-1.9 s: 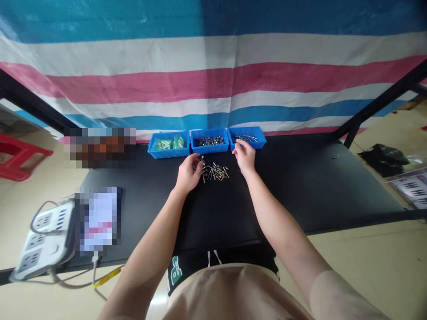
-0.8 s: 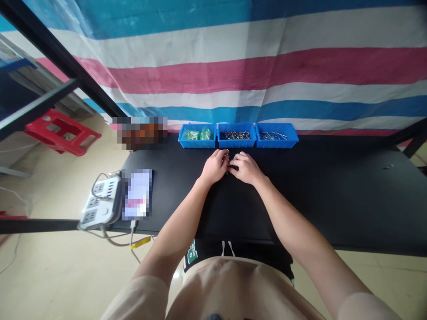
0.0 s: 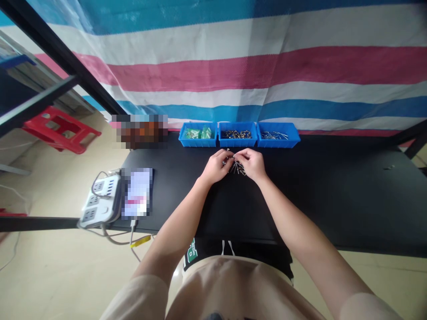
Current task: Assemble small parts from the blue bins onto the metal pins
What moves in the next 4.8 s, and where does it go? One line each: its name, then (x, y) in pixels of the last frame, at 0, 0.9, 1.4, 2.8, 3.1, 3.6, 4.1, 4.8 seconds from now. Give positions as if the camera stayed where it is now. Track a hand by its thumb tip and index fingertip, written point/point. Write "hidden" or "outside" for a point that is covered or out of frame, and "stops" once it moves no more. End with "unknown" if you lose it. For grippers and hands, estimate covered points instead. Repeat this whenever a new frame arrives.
small metal screw: (232, 156) (233, 143) (226, 133) hidden hidden hidden hidden hidden
left hand: (234, 159)/(235, 157) (228, 153)/(229, 151) (225, 151)/(227, 150) (228, 156)/(229, 154) (229, 158)/(231, 155) (230, 157)/(232, 155) (232, 158)/(235, 150) (229, 154)/(230, 156)
right hand: (234, 154)/(235, 156) (236, 142)/(235, 145) (228, 132)/(225, 134) (232, 158)/(232, 156) (234, 157)/(232, 159) (235, 153)/(233, 157) (231, 153)/(235, 149) (233, 153)/(233, 156)

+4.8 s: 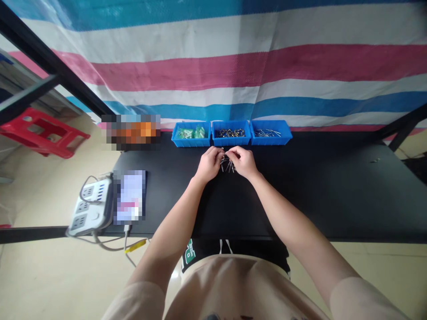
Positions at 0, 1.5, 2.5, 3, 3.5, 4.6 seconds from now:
long silver metal pin: (224, 155) (225, 156) (274, 127) hidden hidden hidden
left hand: (223, 153)/(224, 155) (212, 146)/(216, 161) (222, 150)/(222, 150) (222, 151)/(222, 150) (222, 158)/(224, 156) (222, 160)/(226, 158)
right hand: (226, 152)/(227, 155) (227, 155)/(228, 158) (274, 129)/(273, 130) (249, 137)/(247, 136) (226, 159)/(225, 153) (228, 160)/(226, 158)

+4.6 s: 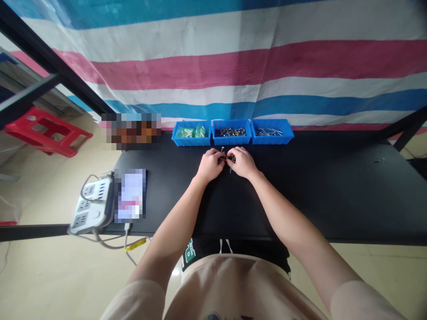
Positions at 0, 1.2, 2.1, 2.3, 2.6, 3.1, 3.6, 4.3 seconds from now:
small metal screw: hidden hidden (225, 148) (229, 137) (231, 125) hidden hidden hidden
left hand: (223, 160)/(227, 157) (227, 155)/(228, 154) (215, 149)/(219, 147) (212, 148)/(216, 146) (212, 148)/(216, 147) (213, 149)/(217, 148) (217, 152)/(220, 149) (223, 159)/(225, 158)
right hand: (228, 159)/(226, 158) (229, 157)/(225, 152) (229, 147)/(227, 150) (231, 136)/(229, 140) (232, 124)/(230, 128) (226, 131)/(225, 132) (226, 150)/(225, 146) (226, 154)/(226, 157)

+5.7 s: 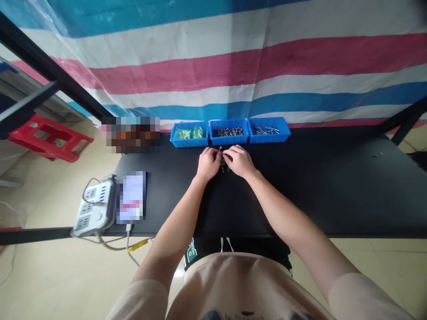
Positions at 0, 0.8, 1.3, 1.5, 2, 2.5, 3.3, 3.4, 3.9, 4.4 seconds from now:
small metal screw: hidden (223, 152) (223, 152) (223, 152) (227, 144) (225, 128) hidden hidden hidden hidden
left hand: (219, 153)/(220, 154) (220, 152)/(223, 151) (220, 153)/(223, 151) (220, 154)/(223, 152) (214, 155)/(217, 145) (215, 154)/(217, 146) (215, 153)/(217, 147) (216, 154)/(217, 148) (218, 154)/(219, 149) (222, 158)/(223, 154)
right hand: (224, 155)/(222, 155) (225, 153)/(223, 155) (226, 152)/(223, 156) (225, 152)/(224, 156) (231, 145)/(229, 149) (226, 129)/(224, 132) (225, 131)/(223, 126) (225, 131)/(223, 128) (222, 142)/(221, 144) (225, 155)/(225, 153)

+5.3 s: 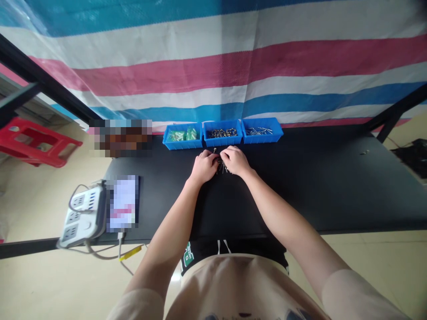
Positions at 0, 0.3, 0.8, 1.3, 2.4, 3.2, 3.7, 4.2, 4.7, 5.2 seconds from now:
small metal screw: hidden hidden hidden hidden (217, 155) (227, 125) hidden hidden hidden hidden
left hand: (216, 160)/(220, 157) (217, 159)/(219, 158) (214, 155)/(217, 155) (218, 155)/(217, 154) (215, 157)/(217, 154) (208, 153)/(210, 150) (209, 153)/(211, 151) (211, 155)/(213, 152) (215, 159)/(217, 154) (216, 161)/(218, 158)
right hand: (222, 153)/(221, 159) (221, 157)/(219, 157) (219, 156)/(216, 155) (220, 154)/(218, 156) (218, 155)/(218, 158) (229, 124)/(226, 127) (223, 126)/(223, 124) (222, 134)/(221, 138) (219, 155)/(219, 153) (220, 154)/(219, 157)

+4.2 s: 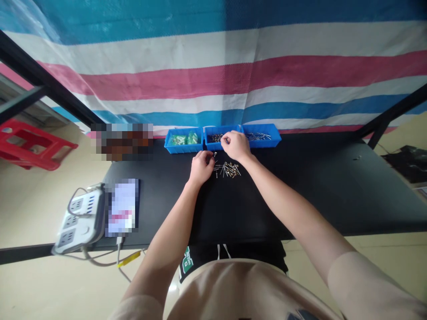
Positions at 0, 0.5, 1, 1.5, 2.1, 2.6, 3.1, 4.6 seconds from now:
left hand: (212, 159)/(214, 156) (216, 163)/(217, 158) (217, 165)/(218, 162) (216, 166)/(218, 163) (215, 165)/(218, 164) (215, 162)/(217, 164) (218, 160)/(218, 161) (220, 165)/(222, 156)
right hand: (223, 139)/(222, 142) (220, 159)/(219, 158) (221, 158)/(220, 162) (221, 162)/(222, 161) (220, 165)/(218, 163) (220, 162)/(218, 164) (220, 161)/(217, 161) (220, 158)/(219, 161)

